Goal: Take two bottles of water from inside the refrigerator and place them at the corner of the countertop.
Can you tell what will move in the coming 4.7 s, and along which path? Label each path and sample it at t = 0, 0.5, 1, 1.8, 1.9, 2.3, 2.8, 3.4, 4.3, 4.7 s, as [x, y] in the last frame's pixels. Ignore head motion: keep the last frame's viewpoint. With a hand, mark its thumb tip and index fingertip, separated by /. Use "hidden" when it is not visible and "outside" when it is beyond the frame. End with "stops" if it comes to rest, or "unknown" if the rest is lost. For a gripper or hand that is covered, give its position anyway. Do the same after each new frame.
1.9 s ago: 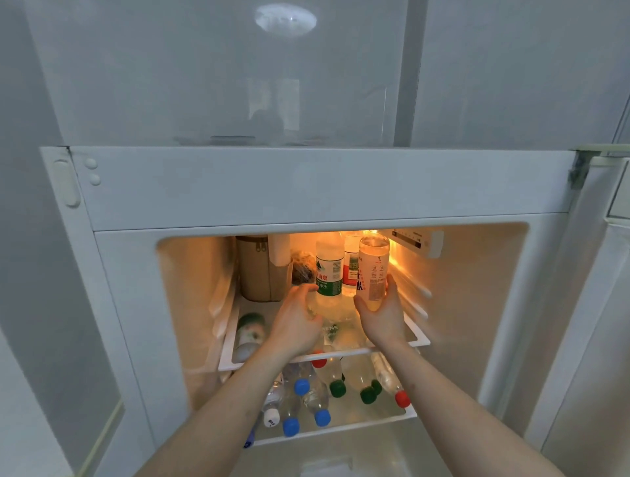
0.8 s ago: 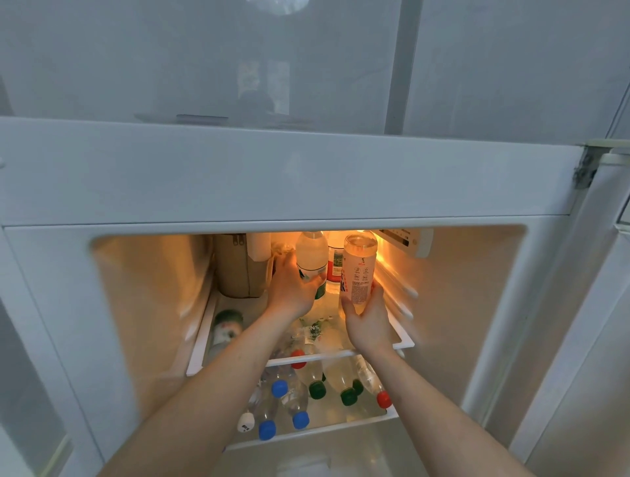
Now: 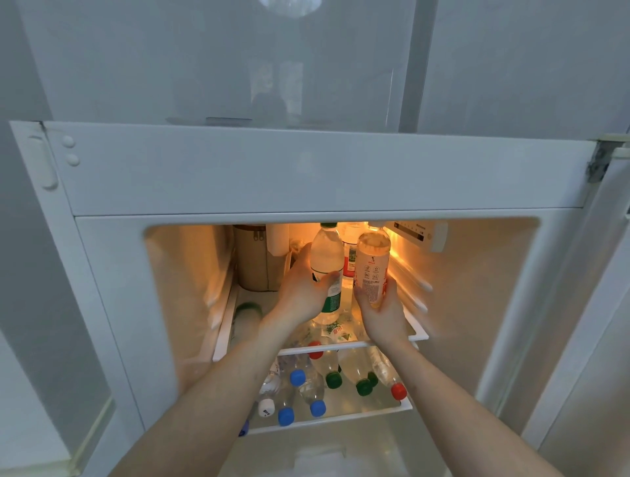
green-capped water bottle: [327, 270] [319, 277] [291, 317] outside outside outside hidden hidden hidden hidden
white-capped bottle of amber drink: [371, 269] [370, 275] [374, 321] outside outside outside hidden hidden hidden hidden
left hand: [337, 270]/[322, 244] [330, 283]/[316, 253] [302, 341]/[282, 289] outside outside outside unknown
right hand: [357, 284]/[376, 271] [353, 301]/[372, 284] [333, 343]/[361, 315] outside outside outside unknown

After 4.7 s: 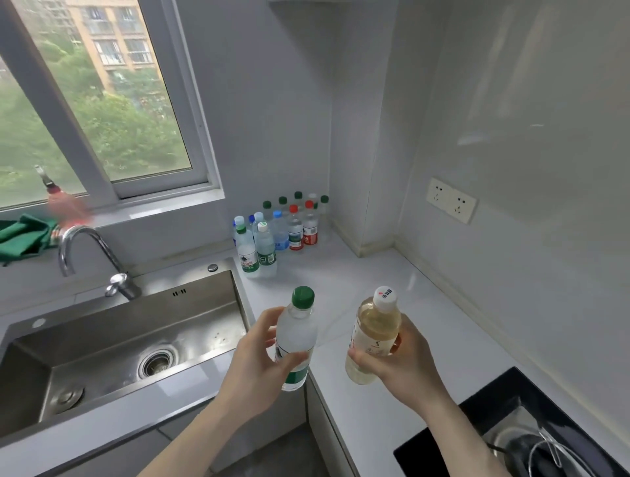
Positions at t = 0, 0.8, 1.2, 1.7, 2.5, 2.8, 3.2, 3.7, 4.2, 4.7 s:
green-capped water bottle: [295, 337] [272, 262] [268, 268] [265, 270] [282, 250] [285, 242] [280, 237] [278, 234] stops
white-capped bottle of amber drink: [373, 335] [331, 285] [317, 294] [315, 296] [313, 288] [315, 286] [316, 286] [317, 273] [309, 252] [303, 240]
left hand: [304, 353]/[294, 313] [282, 282]/[273, 261] [278, 288]/[271, 270] [275, 288]/[268, 269] [293, 253]/[294, 241] [291, 243]/[294, 232] [278, 229]/[285, 229] [278, 227]/[283, 224] [271, 223]/[275, 225] [278, 225]/[283, 222]
right hand: [352, 351]/[367, 321] [316, 289]/[328, 272] [302, 297]/[313, 283] [301, 294]/[315, 278] [310, 276]/[311, 271] [313, 277]/[314, 270] [313, 278]/[315, 271] [313, 264]/[317, 258] [307, 241]/[309, 236] [299, 229]/[303, 225]

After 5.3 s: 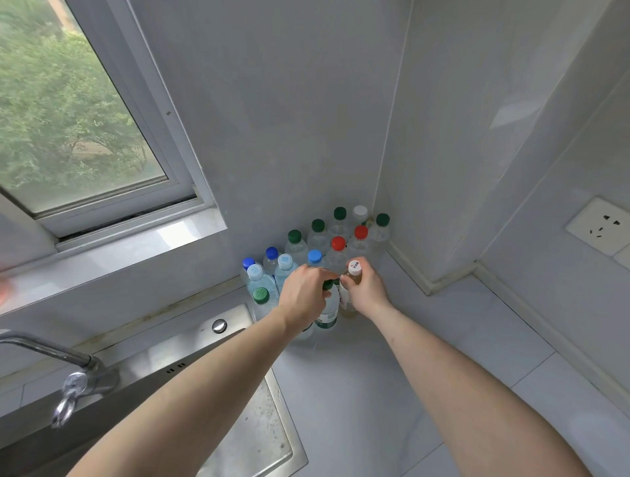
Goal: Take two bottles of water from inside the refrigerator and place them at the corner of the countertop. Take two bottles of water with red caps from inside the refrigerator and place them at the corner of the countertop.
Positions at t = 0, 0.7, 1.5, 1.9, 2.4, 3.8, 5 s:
green-capped water bottle: [329, 305] [336, 344] [354, 441] hidden hidden hidden hidden
left hand: [322, 289]/[333, 278] [324, 309]/[338, 265] outside unknown
right hand: [342, 277]/[350, 266] [368, 333]/[382, 302] outside unknown

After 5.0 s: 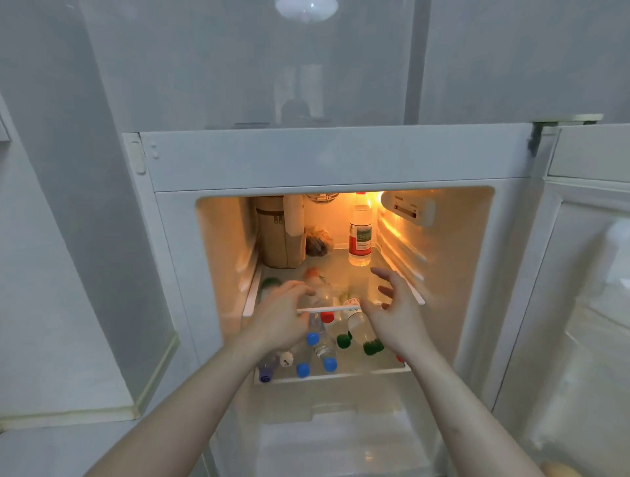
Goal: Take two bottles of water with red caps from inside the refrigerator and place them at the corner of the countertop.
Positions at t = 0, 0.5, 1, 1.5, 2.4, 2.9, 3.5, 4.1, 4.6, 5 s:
red-capped water bottle with red and green label: [360, 231] [358, 228] [358, 229] [354, 261] [359, 298] [359, 293] [361, 295] [363, 301] [361, 344] [321, 398]
red-capped water bottle with red label: [321, 294] [321, 294] [321, 294] [321, 294] [321, 294] [322, 294] [323, 319] [321, 331] [288, 365] [262, 431]
left hand: [307, 313]/[316, 290] [309, 305]/[312, 290] [307, 304]/[311, 289] [306, 304]/[312, 292] [334, 336]/[335, 307] [328, 338]/[333, 318] [325, 350]/[326, 338] [306, 333]/[303, 318] [269, 360]/[266, 345] [254, 406]/[249, 390]
right hand: [361, 298]/[371, 267] [345, 250]/[368, 230] [346, 232]/[369, 224] [338, 271]/[354, 249] [345, 308]/[359, 281] [345, 306]/[358, 277] [344, 306]/[362, 279] [347, 308]/[363, 283] [343, 357]/[357, 323] [307, 425]/[317, 386]

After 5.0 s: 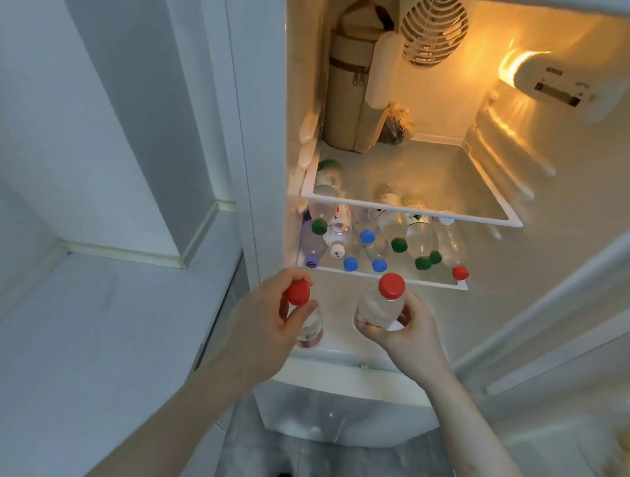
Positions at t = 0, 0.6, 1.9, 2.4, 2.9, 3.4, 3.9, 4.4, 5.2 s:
red-capped water bottle with red and green label: [380, 305] [236, 395] hidden hidden hidden hidden hidden hidden hidden
red-capped water bottle with red label: [305, 317] outside hidden hidden hidden hidden hidden hidden hidden
left hand: [313, 301]/[309, 284] outside/[128, 471] unknown
right hand: [358, 325]/[374, 292] [234, 438]/[226, 393] unknown

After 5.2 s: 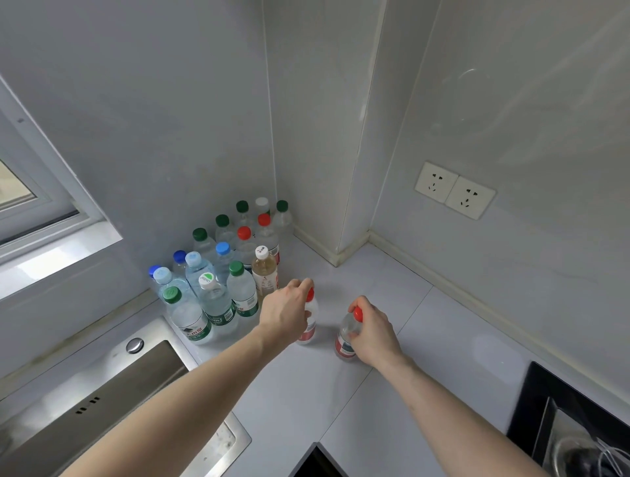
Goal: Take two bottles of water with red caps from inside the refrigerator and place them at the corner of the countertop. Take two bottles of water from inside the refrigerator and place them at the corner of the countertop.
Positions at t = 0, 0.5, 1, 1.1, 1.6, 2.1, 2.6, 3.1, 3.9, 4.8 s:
red-capped water bottle with red and green label: [348, 333] [342, 306] [332, 278] [329, 274] [315, 254] [304, 245] [296, 240] [296, 240] [296, 240] hidden
red-capped water bottle with red label: [307, 317] [304, 282] [294, 265] [292, 263] [289, 257] [288, 255] [289, 254] [283, 256] [283, 256] hidden
left hand: [307, 308]/[306, 286] [297, 272]/[302, 257] [288, 255]/[290, 239] [286, 252]/[287, 237] [282, 249]/[283, 235] [281, 248]/[285, 231] [282, 252]/[285, 232] [287, 256]/[282, 221] [411, 364]/[431, 340] unknown
right hand: [354, 334]/[352, 315] [345, 299]/[346, 285] [335, 275]/[333, 260] [330, 269]/[330, 255] [314, 252]/[315, 236] [303, 242]/[303, 225] [295, 242]/[291, 208] [325, 266]/[323, 229] [462, 389]/[476, 342] unknown

